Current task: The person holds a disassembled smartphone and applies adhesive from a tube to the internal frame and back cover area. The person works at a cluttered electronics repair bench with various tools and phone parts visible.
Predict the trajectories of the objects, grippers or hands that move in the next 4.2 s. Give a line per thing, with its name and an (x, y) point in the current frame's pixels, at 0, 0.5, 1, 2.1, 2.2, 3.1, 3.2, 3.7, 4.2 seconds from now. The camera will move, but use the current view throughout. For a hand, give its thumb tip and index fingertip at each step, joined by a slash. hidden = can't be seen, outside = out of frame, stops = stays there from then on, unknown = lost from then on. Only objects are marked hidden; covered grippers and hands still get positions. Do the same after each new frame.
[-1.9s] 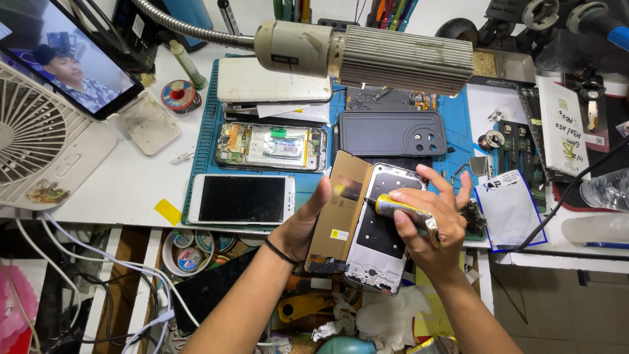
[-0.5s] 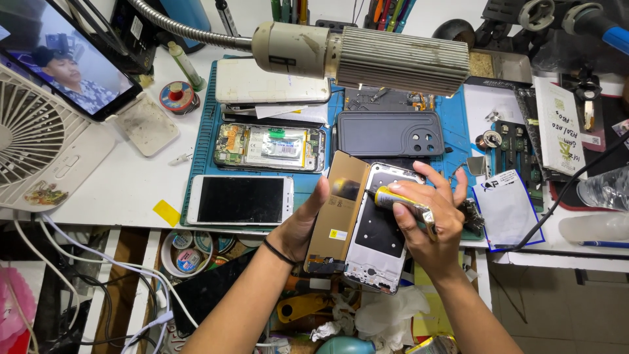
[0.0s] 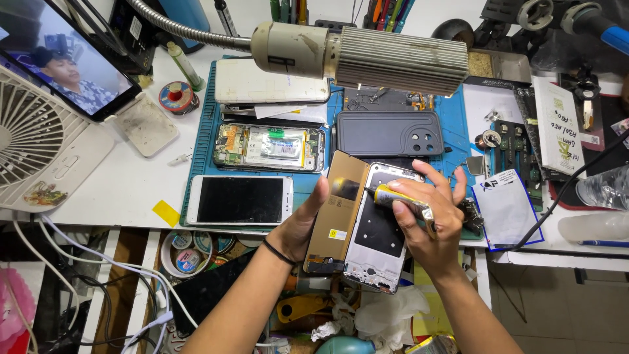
yellow and silver adhesive tube: (401, 201) (402, 200) (402, 198) (405, 195) (405, 195) (407, 193) stops
left hand: (316, 177)/(369, 198) (318, 177)/(374, 194) (318, 178)/(376, 192) (320, 180)/(376, 190) (318, 178)/(375, 190) (318, 181)/(372, 190) (317, 182)/(372, 188) (320, 191)/(371, 190) (322, 190)/(368, 191)
right hand: (392, 202)/(391, 189) (393, 201)/(391, 188) (393, 198)/(393, 186) (396, 196)/(396, 184) (396, 194)/(396, 184) (398, 193)/(398, 181) stops

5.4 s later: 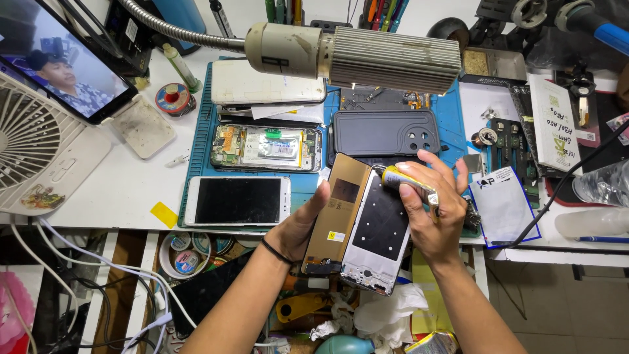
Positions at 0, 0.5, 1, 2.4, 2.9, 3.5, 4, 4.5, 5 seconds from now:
yellow and silver adhesive tube: (409, 183) (411, 182) (410, 182) (416, 185) (418, 187) (421, 188) (421, 188) (424, 188) (427, 188)
right hand: (400, 185)/(401, 171) (403, 184)/(404, 171) (402, 185)/(402, 173) (408, 187)/(409, 174) (409, 187)/(411, 174) (413, 188)/(415, 175) (413, 188)/(415, 176) (416, 187)/(417, 175) (419, 188)/(420, 175)

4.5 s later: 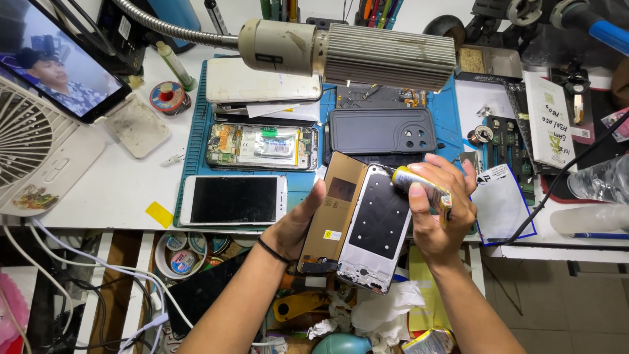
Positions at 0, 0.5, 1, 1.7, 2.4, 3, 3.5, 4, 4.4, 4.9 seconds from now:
yellow and silver adhesive tube: (420, 186) (424, 186) (424, 186) (430, 185) (469, 177) (455, 117) (520, 188) (408, 230) (413, 212) (398, 206)
left hand: (312, 194)/(359, 189) (312, 193)/(359, 189) (313, 194)/(358, 190) (312, 194)/(358, 189) (312, 194)/(361, 186) (309, 191)/(362, 186) (315, 185)/(364, 183) (315, 183)/(364, 194) (315, 182)/(366, 190) (314, 172)/(359, 191)
right hand: (412, 185)/(413, 173) (416, 185)/(416, 172) (416, 185)/(417, 173) (424, 181)/(423, 168) (461, 168)/(460, 151) (467, 108)/(442, 99) (517, 182)/(544, 175) (396, 228)/(396, 214) (406, 209)/(411, 199) (389, 204)/(395, 202)

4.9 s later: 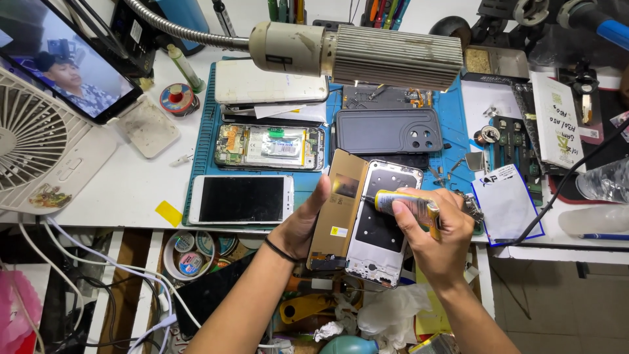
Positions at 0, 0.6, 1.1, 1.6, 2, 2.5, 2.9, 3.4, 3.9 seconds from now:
yellow and silver adhesive tube: (406, 206) (403, 205) (403, 206) (404, 203) (402, 203) (403, 199) (404, 197) (447, 185) (430, 228)
right hand: (396, 204)/(403, 202) (396, 201)/(401, 201) (394, 204)/(401, 202) (398, 200)/(400, 198) (394, 200)/(399, 198) (398, 196)/(404, 191) (398, 196)/(404, 190) (439, 180)/(443, 170) (444, 219)/(424, 216)

